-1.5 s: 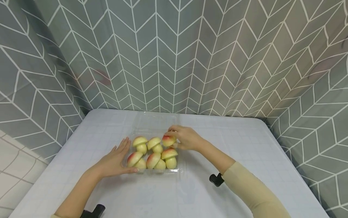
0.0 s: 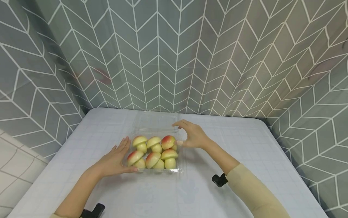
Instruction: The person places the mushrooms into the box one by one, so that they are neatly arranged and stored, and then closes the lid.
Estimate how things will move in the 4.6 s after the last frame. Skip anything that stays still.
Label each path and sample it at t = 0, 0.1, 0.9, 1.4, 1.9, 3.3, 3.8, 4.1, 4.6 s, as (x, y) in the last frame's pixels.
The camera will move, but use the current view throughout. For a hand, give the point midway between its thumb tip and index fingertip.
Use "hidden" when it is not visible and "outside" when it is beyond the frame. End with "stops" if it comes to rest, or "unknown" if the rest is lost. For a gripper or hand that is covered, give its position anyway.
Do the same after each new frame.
clear plastic box lid: (157, 121) (157, 121) (157, 121) (157, 121) (157, 119) (153, 141) (153, 147) stops
right hand: (173, 135) (175, 133) (181, 127) (177, 124) (186, 117) (182, 142) (181, 146) stops

